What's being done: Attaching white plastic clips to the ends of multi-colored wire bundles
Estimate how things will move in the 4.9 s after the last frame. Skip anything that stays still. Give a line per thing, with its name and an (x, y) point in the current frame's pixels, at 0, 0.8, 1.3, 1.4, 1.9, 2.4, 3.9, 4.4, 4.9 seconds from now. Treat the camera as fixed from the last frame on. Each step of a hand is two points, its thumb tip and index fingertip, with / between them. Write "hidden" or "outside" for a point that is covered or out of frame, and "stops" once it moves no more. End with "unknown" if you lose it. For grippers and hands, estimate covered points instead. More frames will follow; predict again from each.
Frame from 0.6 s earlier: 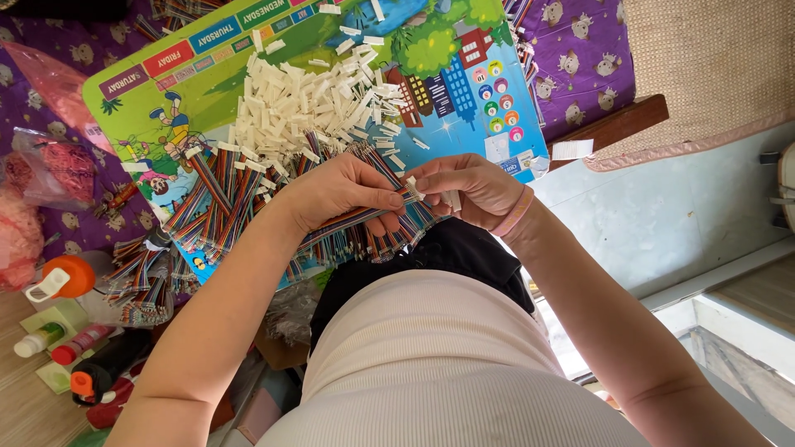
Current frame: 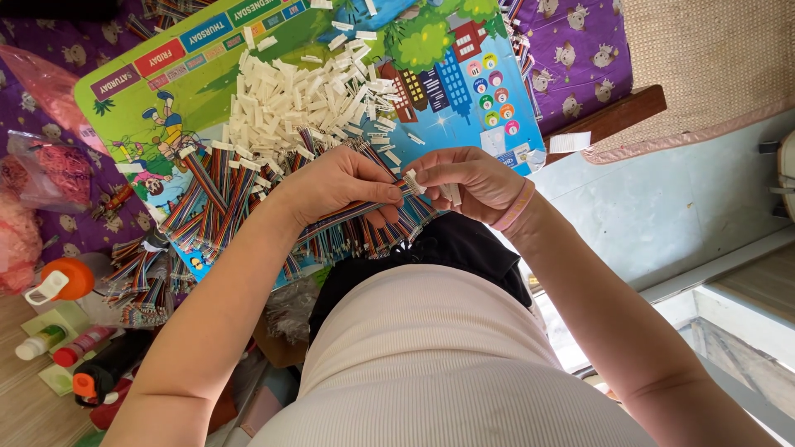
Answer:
left hand: (403, 200)/(403, 201) (409, 177)/(411, 181) (408, 200)/(409, 202) (407, 200)/(410, 201) (409, 197)/(409, 201) (406, 199)/(406, 203) (404, 198)/(405, 202) (402, 193)/(403, 198) (403, 189)/(404, 196)
right hand: (417, 181)/(407, 170) (409, 159)/(407, 159) (426, 185)/(413, 167) (425, 188)/(413, 171) (427, 188)/(414, 168) (424, 190)/(411, 170) (422, 188)/(409, 168) (423, 185)/(409, 166) (414, 180)/(410, 171)

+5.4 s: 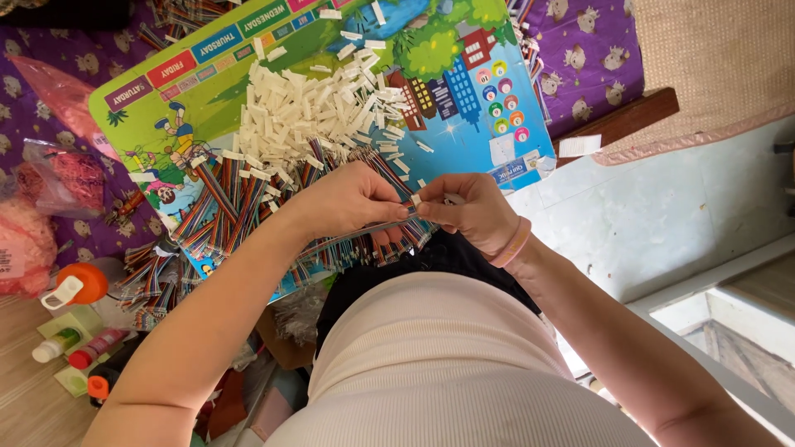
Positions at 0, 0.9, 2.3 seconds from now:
multi-colored wire bundle: (363, 231) (379, 218) hidden
white plastic clip: (416, 200) (414, 194) (306, 165)
white plastic clip: (453, 199) hidden (459, 179)
left hand: (403, 215)/(408, 229) (411, 209)/(409, 230) (307, 186)/(313, 179)
right hand: (419, 211)/(417, 200) (413, 203)/(412, 196) (430, 187)/(434, 191)

